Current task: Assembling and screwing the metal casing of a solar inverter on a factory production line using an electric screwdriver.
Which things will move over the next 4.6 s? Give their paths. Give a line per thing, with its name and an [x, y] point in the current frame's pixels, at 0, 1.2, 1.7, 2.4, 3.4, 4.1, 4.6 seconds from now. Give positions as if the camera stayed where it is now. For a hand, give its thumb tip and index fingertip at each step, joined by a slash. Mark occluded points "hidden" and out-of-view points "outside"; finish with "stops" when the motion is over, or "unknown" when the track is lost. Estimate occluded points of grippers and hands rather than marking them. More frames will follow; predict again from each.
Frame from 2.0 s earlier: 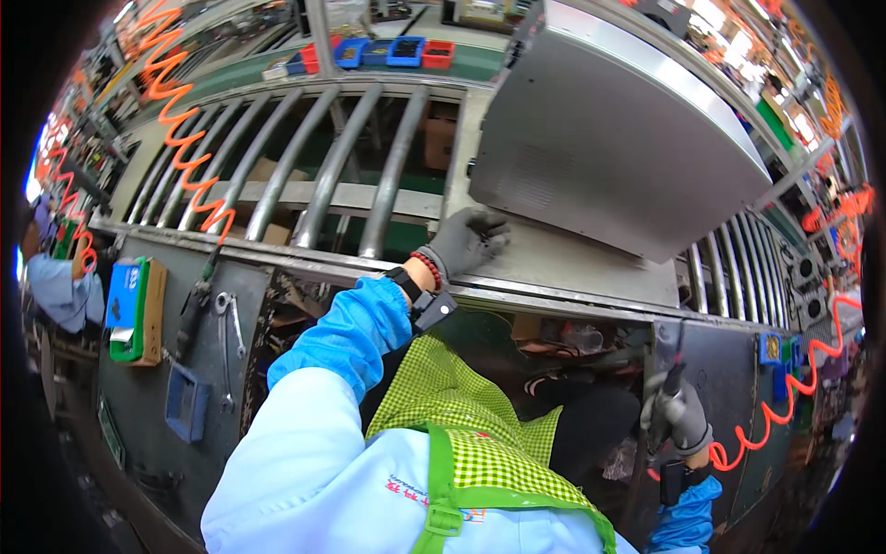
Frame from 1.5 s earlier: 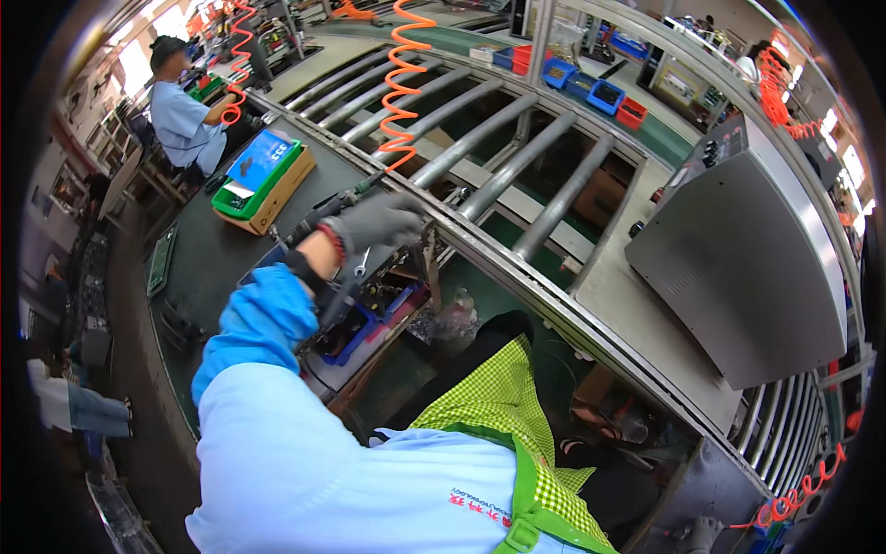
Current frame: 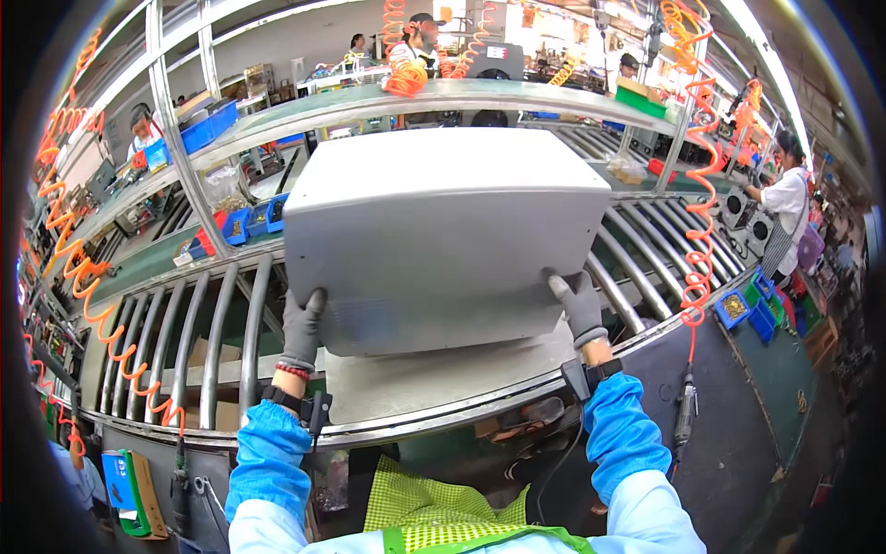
grey metal-cased inverter unit: [443, 242] [416, 246] [409, 244] [371, 262] [461, 226] [460, 232] [402, 256]
left hand: [326, 292]/[317, 275] [279, 343]/[276, 321] [266, 237]/[290, 233] [273, 349]/[279, 330] [377, 319]/[384, 311] [319, 150]/[339, 157] [235, 238]/[255, 235]
right hand: [551, 281]/[566, 266] [523, 233]/[536, 222] [461, 281]/[493, 270] [450, 266]/[442, 248] [562, 272]/[545, 261] [576, 292]/[551, 284] [546, 239]/[536, 236]

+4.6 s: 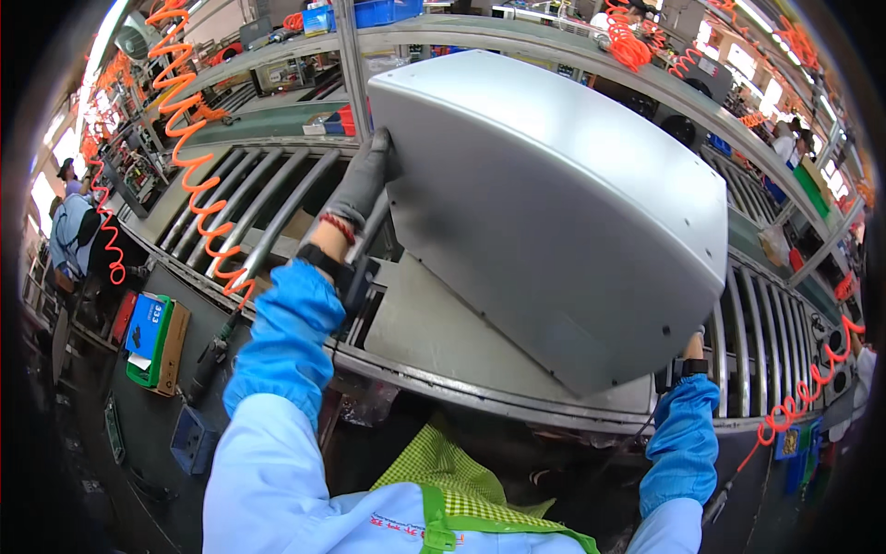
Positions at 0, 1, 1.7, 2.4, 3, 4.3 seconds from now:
grey metal-cased inverter unit: [547, 222] [558, 216] [527, 199] [539, 211] stops
grey power screwdriver with orange coiled hose: [717, 504] [717, 504] [707, 510] [682, 495] [406, 424] [333, 366]
left hand: [375, 130]/[396, 135] [418, 234]/[405, 225] [372, 214]/[375, 215] [448, 349]/[450, 312] [404, 302]/[418, 285] [374, 214]/[390, 198]
right hand: [686, 275]/[675, 265] [692, 287]/[697, 282] [719, 486]/[722, 466] [697, 490]/[709, 472] [413, 448]/[429, 409] [364, 382]/[332, 376]

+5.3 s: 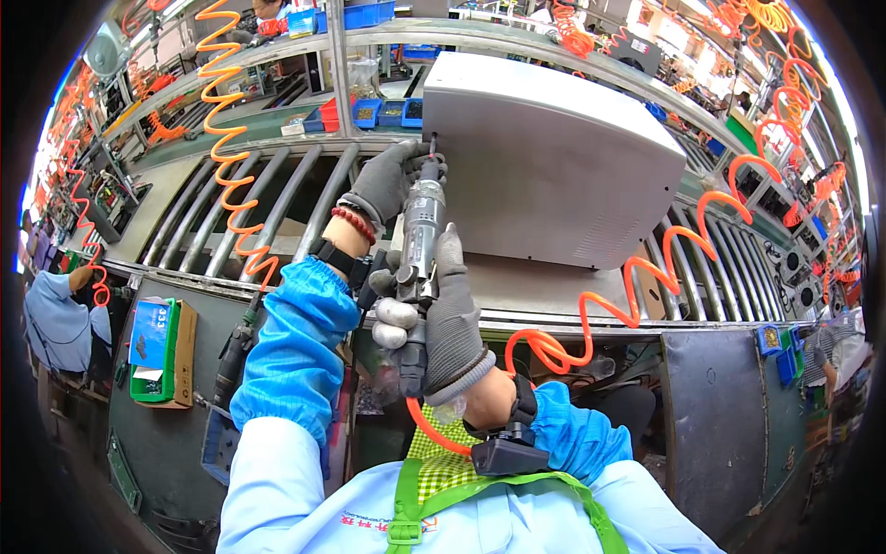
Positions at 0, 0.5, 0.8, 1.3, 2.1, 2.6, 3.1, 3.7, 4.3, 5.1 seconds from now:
grey power screwdriver with orange coiled hose: [421, 249] [425, 261] [445, 288] [455, 305] [438, 303] [420, 296] [425, 302] [463, 323] stops
left hand: [414, 142]/[431, 147] [429, 124]/[438, 138] [424, 136]/[430, 145] [432, 218]/[437, 220] [433, 217]/[433, 217] [416, 211]/[417, 219] [426, 202]/[437, 210] [423, 211]/[437, 217] [463, 261]/[461, 265] [462, 261]/[460, 259]
right hand: [457, 234]/[391, 257] [461, 249]/[400, 271] [464, 299]/[424, 315] [457, 326]/[447, 337] [434, 322]/[430, 333] [437, 306]/[400, 319] [441, 310]/[407, 326] [464, 353]/[451, 351] [461, 352]/[460, 356] [459, 349]/[453, 354]

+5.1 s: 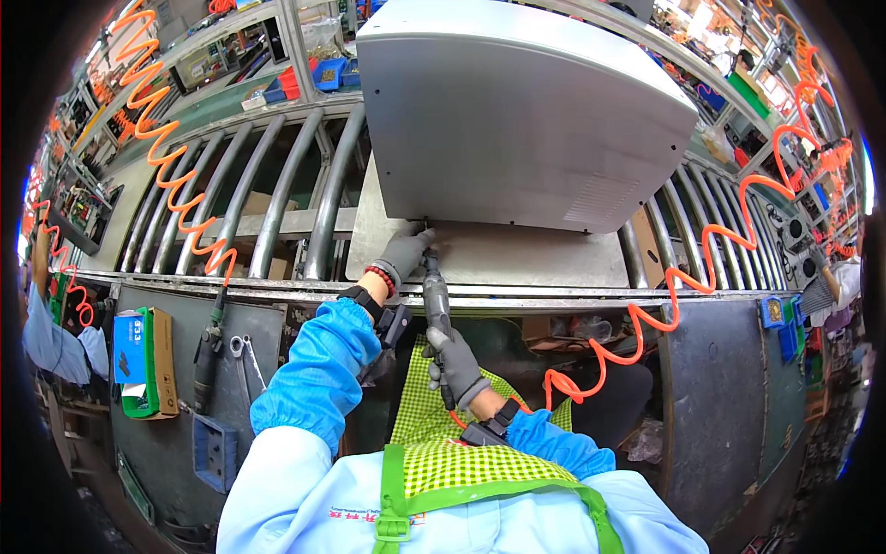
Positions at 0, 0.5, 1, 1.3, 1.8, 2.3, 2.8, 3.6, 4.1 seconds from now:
grey power screwdriver with orange coiled hose: [438, 307] [433, 310] [432, 309] [439, 312] [513, 320] [513, 318] [514, 314] [518, 316] [584, 321]
left hand: [433, 230]/[432, 226] [431, 233]/[432, 231] [420, 224]/[427, 228] [424, 219]/[431, 221] [476, 222]/[488, 235] [515, 237]/[511, 242] [516, 237]/[511, 246] [502, 219]/[505, 230] [553, 235]/[563, 242]
right hand: [434, 332]/[429, 336] [431, 329]/[422, 336] [432, 330]/[420, 338] [439, 330]/[430, 339] [507, 348]/[503, 350] [509, 339]/[505, 338] [525, 328]/[500, 338] [527, 331]/[504, 340] [582, 343]/[573, 347]

